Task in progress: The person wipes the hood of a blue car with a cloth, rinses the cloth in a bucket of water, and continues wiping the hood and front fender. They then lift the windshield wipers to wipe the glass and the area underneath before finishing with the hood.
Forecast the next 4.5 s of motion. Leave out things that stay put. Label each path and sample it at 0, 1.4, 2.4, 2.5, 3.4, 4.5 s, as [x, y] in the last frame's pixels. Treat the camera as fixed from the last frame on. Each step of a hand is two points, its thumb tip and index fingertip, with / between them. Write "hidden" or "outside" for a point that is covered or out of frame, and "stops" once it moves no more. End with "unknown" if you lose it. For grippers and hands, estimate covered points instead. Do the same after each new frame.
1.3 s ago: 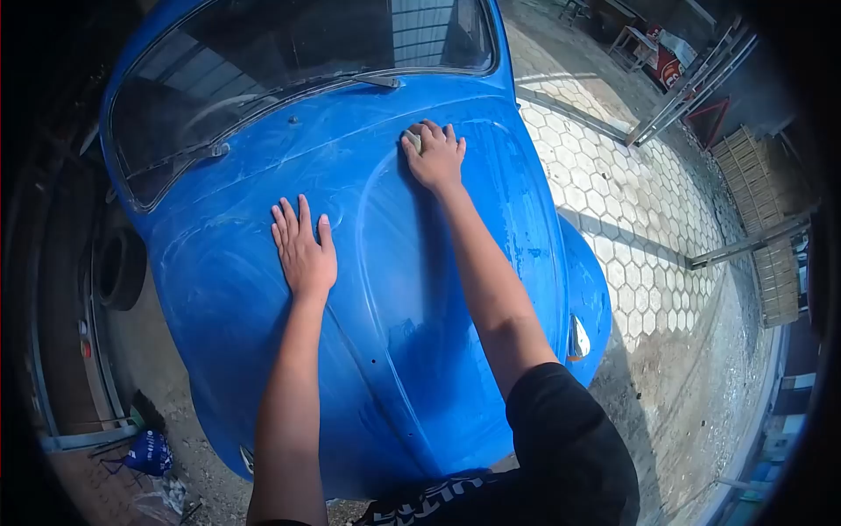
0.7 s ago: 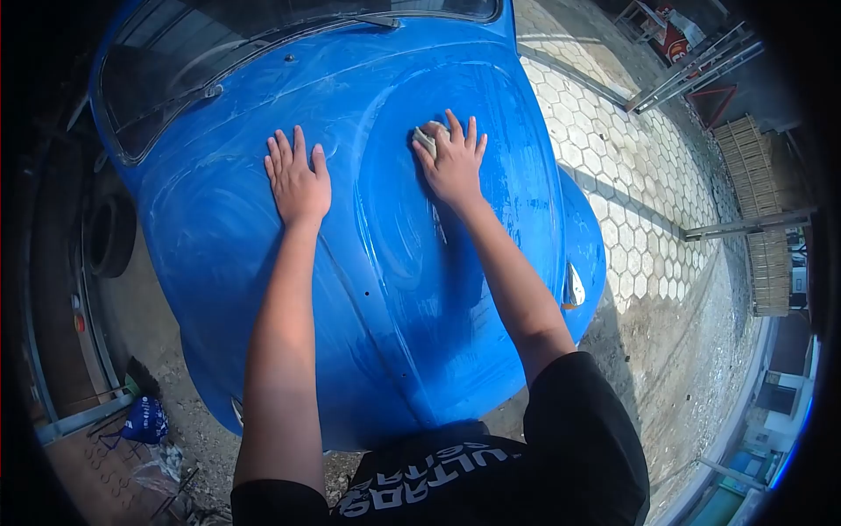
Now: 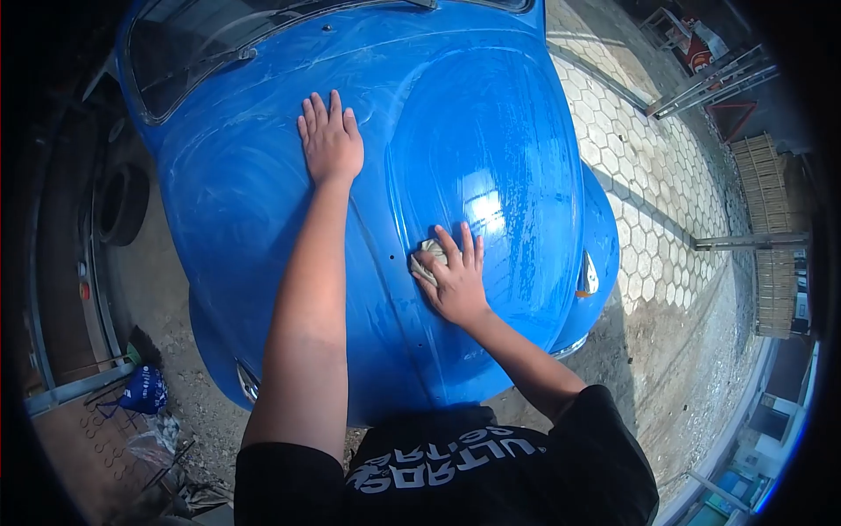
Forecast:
beige wiping cloth: [428, 262] [485, 11] [391, 39] [415, 29] [360, 60] [397, 2]
left hand: [347, 111]/[329, 90] [364, 72]/[331, 61] [365, 69]/[343, 47] [361, 68]/[343, 47] [337, 61]/[313, 59] [331, 73]/[312, 58]
right hand: [417, 276]/[419, 256] [477, 8]/[488, 7] [397, 57]/[394, 36] [421, 39]/[425, 22] [364, 78]/[357, 54] [395, 12]/[397, 9]

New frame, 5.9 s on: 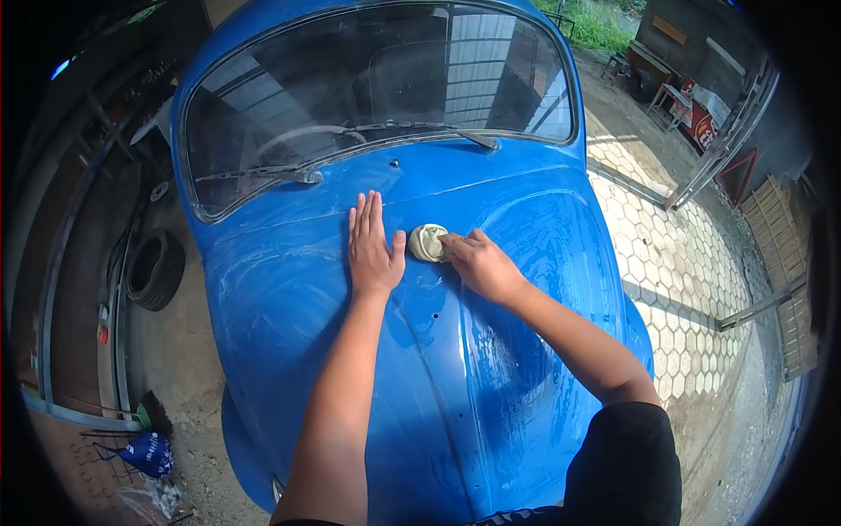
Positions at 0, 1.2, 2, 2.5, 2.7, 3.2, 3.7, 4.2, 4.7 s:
beige wiping cloth: [428, 242] [434, 269] [363, 209] [406, 142] [389, 170] [332, 166] [315, 162] [317, 185] [298, 197]
left hand: [406, 227]/[376, 190] [398, 220]/[384, 200] [314, 249]/[305, 224] [313, 244]/[299, 218] stops
right hand: [457, 255]/[447, 238] [432, 289]/[432, 265] [366, 225]/[361, 194] [401, 148]/[410, 140] [384, 185]/[391, 169] [326, 177]/[340, 156] [319, 170]/[311, 157] [334, 204]/[316, 188] [308, 208]/[297, 200]

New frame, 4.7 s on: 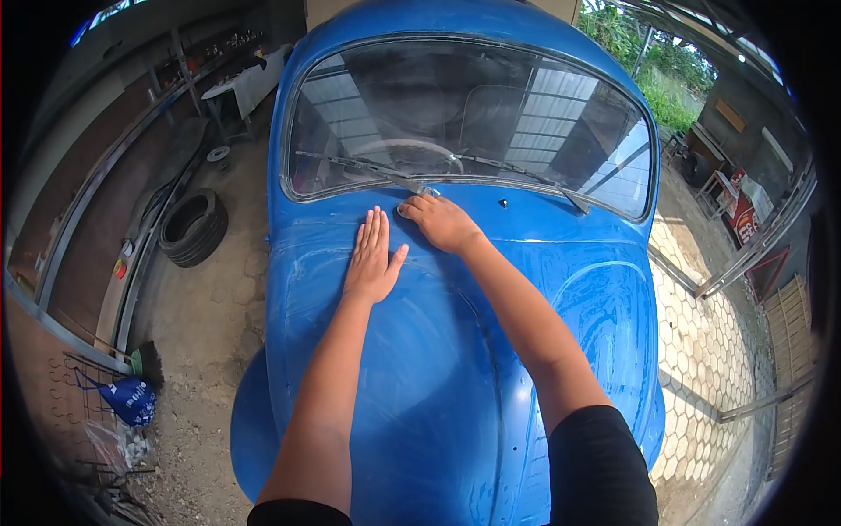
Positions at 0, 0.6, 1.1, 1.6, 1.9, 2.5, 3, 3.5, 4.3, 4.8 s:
beige wiping cloth: [409, 206] [449, 239] [397, 269] [351, 261] [372, 197] [406, 211] [315, 221] [307, 220] [273, 205] [329, 217]
left hand: [405, 245]/[381, 210] [361, 253]/[353, 240] [336, 284]/[304, 272] [310, 298]/[300, 275] [313, 299]/[290, 276] unknown
right hand: [417, 220]/[406, 209] [454, 256]/[445, 232] [386, 286]/[382, 270] [353, 276]/[350, 256] [373, 205]/[372, 194] [396, 228]/[411, 201] [315, 246]/[299, 228] [305, 226]/[312, 208] [275, 207]/[265, 200] [330, 223]/[321, 215]

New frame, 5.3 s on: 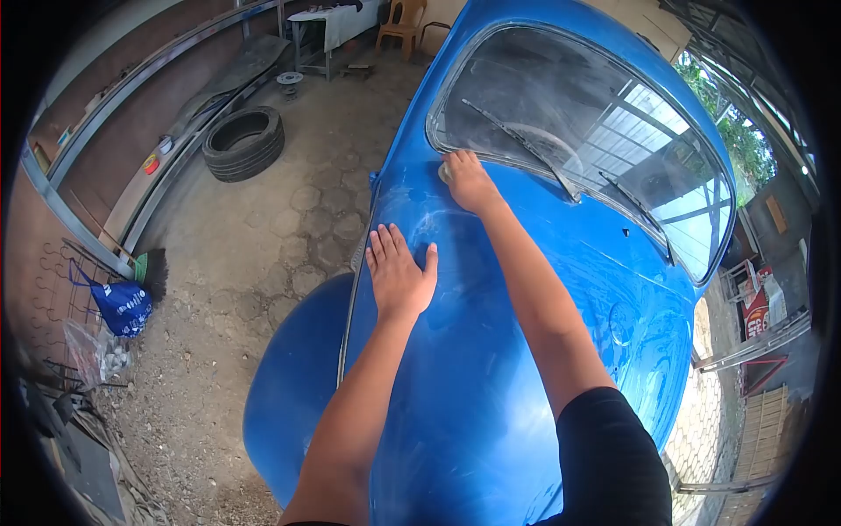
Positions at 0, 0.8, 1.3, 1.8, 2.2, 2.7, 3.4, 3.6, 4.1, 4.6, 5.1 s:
beige wiping cloth: [447, 171] [630, 273] [528, 203] [388, 183] [377, 190] [367, 220] [378, 230] [400, 203] [412, 221] [388, 295] [437, 337]
left hand: [429, 246]/[387, 226] [429, 246]/[389, 224] [432, 245]/[390, 224] [382, 237]/[356, 228] [373, 237]/[343, 234] [390, 331]/[351, 311] [396, 334]/[342, 326] [398, 332]/[342, 325] [372, 326]/[344, 318] stops
right hand: [447, 172]/[444, 158] [628, 274]/[627, 264] [519, 208]/[529, 201] [382, 189]/[383, 183] [373, 192]/[370, 185] [361, 228]/[366, 226] [373, 239]/[370, 233] [400, 212]/[394, 198] [411, 228]/[403, 213] [390, 309]/[380, 288] [440, 349]/[430, 331]

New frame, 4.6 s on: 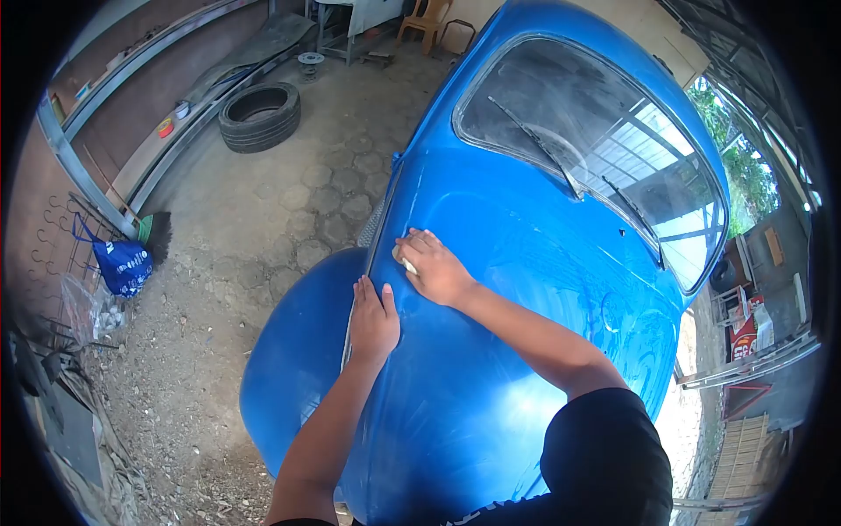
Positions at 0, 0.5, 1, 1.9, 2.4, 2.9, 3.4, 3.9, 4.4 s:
beige wiping cloth: [407, 260] [449, 301] [496, 269] [526, 309] [528, 354] [562, 349] [451, 253] [520, 223] [448, 191]
left hand: [387, 287]/[363, 280] [389, 286]/[365, 276] [403, 288]/[381, 266] [417, 289]/[405, 264] [417, 290]/[404, 266] [416, 291]/[404, 268] [398, 286]/[387, 260] [392, 285]/[381, 258] [377, 285]/[359, 261]
right hand: [408, 273]/[401, 253] [451, 313]/[444, 295] [493, 277]/[494, 258] [528, 329]/[535, 322] [530, 357]/[540, 348] [541, 363]/[549, 348] [432, 272]/[430, 258] [507, 227]/[538, 206] [436, 199]/[448, 184]

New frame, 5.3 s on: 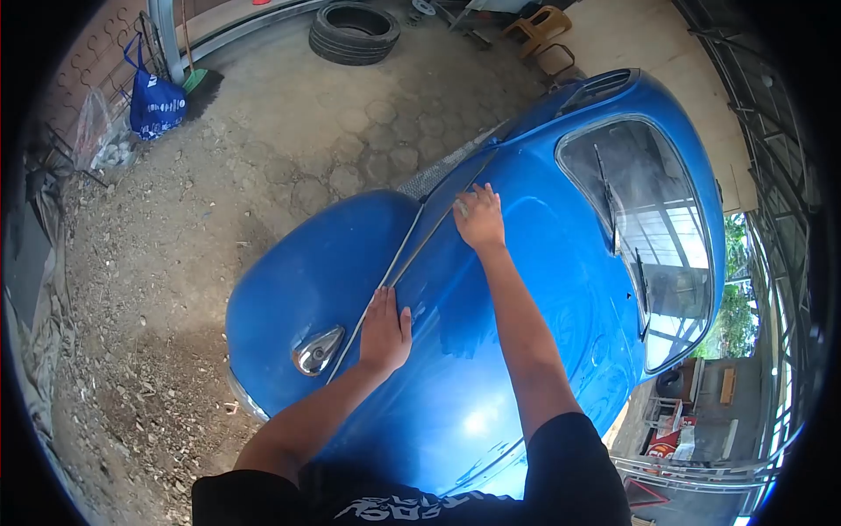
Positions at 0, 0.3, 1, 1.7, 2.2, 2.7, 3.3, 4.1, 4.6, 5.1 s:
beige wiping cloth: [464, 206] [400, 269] [420, 234] [467, 465] outside outside outside outside [510, 465] hidden
left hand: [404, 309]/[388, 290] [401, 308]/[380, 285] [416, 322]/[378, 280] [395, 398]/[375, 355] [382, 493]/[395, 472] outside outside [510, 525]/[505, 522] [510, 472]/[506, 471] [489, 462]/[494, 453]
right hand: [457, 206]/[460, 194] [393, 278]/[393, 272] [412, 245]/[416, 235] [450, 470]/[460, 460] outside outside outside outside [506, 467]/[508, 462] [490, 461]/[493, 454]

